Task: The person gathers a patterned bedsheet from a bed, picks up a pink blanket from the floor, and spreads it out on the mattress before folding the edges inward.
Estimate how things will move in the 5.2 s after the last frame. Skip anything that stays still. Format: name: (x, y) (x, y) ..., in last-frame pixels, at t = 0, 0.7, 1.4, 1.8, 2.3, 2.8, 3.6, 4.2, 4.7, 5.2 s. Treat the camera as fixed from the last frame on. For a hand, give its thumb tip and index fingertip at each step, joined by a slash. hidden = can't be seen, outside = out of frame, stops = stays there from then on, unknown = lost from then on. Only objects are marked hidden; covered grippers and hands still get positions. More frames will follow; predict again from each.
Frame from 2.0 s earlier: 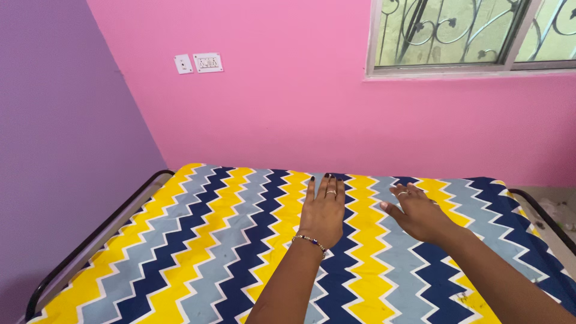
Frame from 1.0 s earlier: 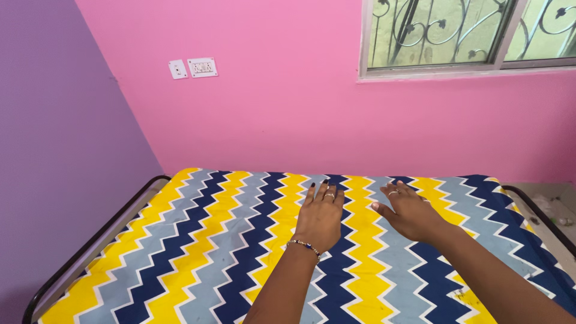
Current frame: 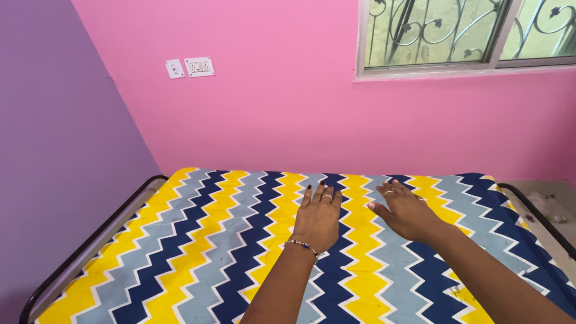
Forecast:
yellow and blue zigzag bedsheet: (291, 250) (291, 250) (291, 250) (291, 250) (291, 250) (291, 250) (291, 250) (291, 250) (228, 287) (217, 279)
left hand: (329, 214)/(336, 191) (332, 227)/(327, 193) (315, 257)/(311, 229) (301, 279)/(298, 255) (241, 308)/(238, 285) (210, 308)/(208, 285) (205, 310)/(205, 304) (229, 298)/(234, 275) (232, 280)/(235, 274) (223, 277)/(226, 267)
right hand: (372, 204)/(381, 187) (370, 212)/(380, 191) (363, 245)/(370, 223) (353, 260)/(358, 241) (326, 280)/(324, 263) (288, 292)/(286, 272) (276, 279)/(281, 274) (264, 293)/(271, 291) (261, 290)/(268, 285) (258, 290)/(256, 279)

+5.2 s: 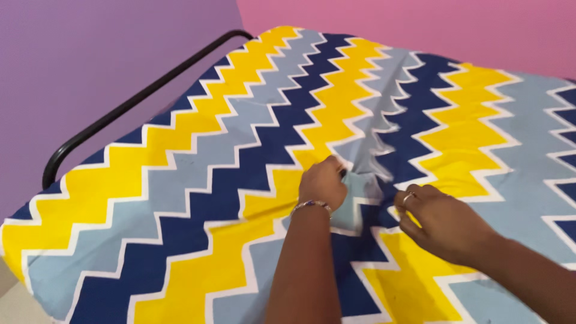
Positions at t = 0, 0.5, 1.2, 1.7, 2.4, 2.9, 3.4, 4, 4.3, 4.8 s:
yellow and blue zigzag bedsheet: (360, 184) (373, 196) (411, 205) (479, 198) outside outside outside outside outside hidden
left hand: (335, 184)/(339, 173) (369, 238)/(378, 232) (386, 209)/(358, 207) (495, 128)/(466, 127) outside unknown
right hand: (401, 222)/(397, 204) (408, 243)/(407, 236) (488, 218)/(490, 213) outside outside unknown

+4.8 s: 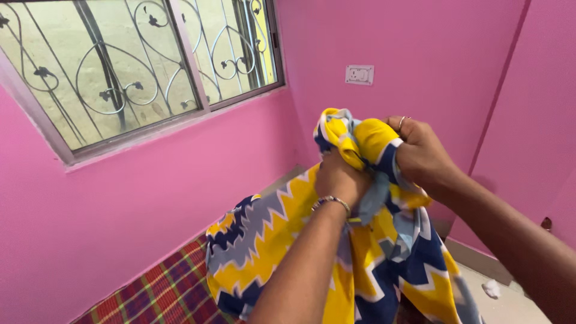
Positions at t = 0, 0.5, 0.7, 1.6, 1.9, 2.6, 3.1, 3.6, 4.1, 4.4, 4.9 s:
yellow and blue zigzag bedsheet: (364, 221) (336, 208) (301, 221) (250, 250) (201, 259) (158, 299) outside outside hidden hidden hidden
left hand: (383, 174)/(356, 151) (321, 140)/(305, 140) (261, 171)/(245, 166) (189, 191)/(177, 198) (16, 244)/(37, 231) (89, 315)/(66, 298) outside outside unknown
right hand: (376, 145)/(367, 137) (381, 229)/(382, 225) (355, 188)/(350, 191) (249, 220)/(244, 176) (244, 262)/(243, 197) (87, 219)/(64, 240) (13, 281)/outside outside unknown

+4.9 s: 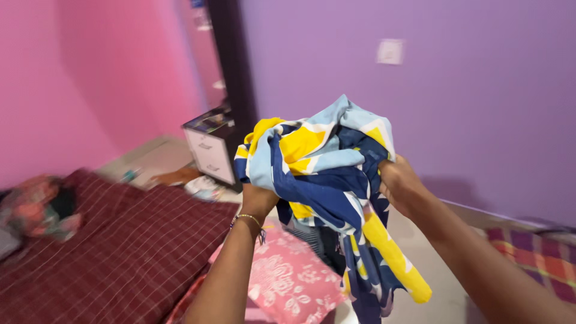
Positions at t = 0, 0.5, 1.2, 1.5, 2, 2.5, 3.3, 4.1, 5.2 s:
yellow and blue zigzag bedsheet: (328, 184) (250, 223) (221, 256) (255, 284) (234, 304) (234, 304) (234, 304) hidden hidden
left hand: (289, 172)/(276, 149) (207, 227)/(188, 225) (184, 249)/(153, 237) (213, 239)/(196, 226) (199, 242)/(192, 235) outside outside outside outside
right hand: (376, 162)/(365, 156) (284, 200)/(277, 199) (237, 227)/(232, 229) (240, 223)/(237, 220) (233, 235)/(227, 232) (107, 296)/(101, 296) outside outside outside

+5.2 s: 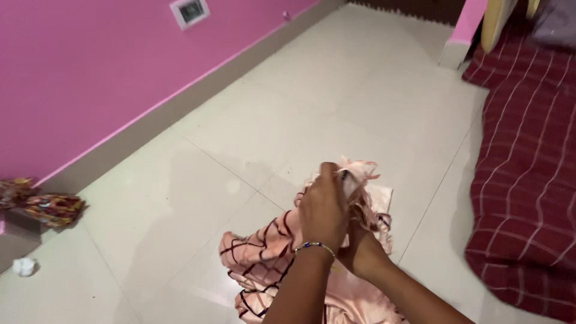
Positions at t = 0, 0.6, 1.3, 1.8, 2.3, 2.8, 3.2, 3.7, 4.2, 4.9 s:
right hand: (328, 245)/(344, 213) (288, 317)/(340, 249) unknown

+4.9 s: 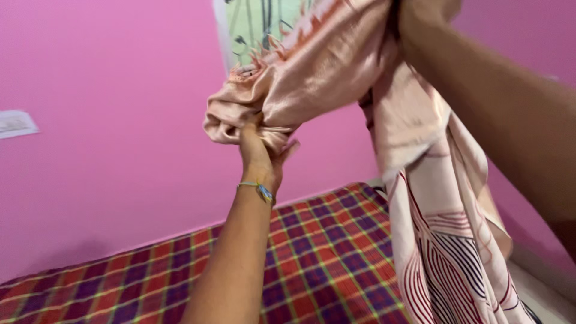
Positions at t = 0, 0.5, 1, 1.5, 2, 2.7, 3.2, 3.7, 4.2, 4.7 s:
pink satin fringed blanket: (405, 144) (213, 199) outside outside outside (323, 322) (330, 311) (378, 299) (344, 244) (257, 213)
left hand: (256, 114)/(270, 111) (156, 158)/(174, 162) (273, 214)/(275, 219) (335, 259)/(332, 246) (365, 310)/(359, 291) outside outside/(411, 323) (416, 193)/(410, 181) (233, 152)/(219, 155) (85, 89)/(85, 75)
right hand: (405, 4)/outside (202, 88)/(191, 87) (281, 216)/(283, 222) (358, 258)/(357, 255) (393, 316)/(394, 308) outside outside (444, 313)/(457, 306) (468, 106)/(430, 106) (346, 48)/(317, 42)

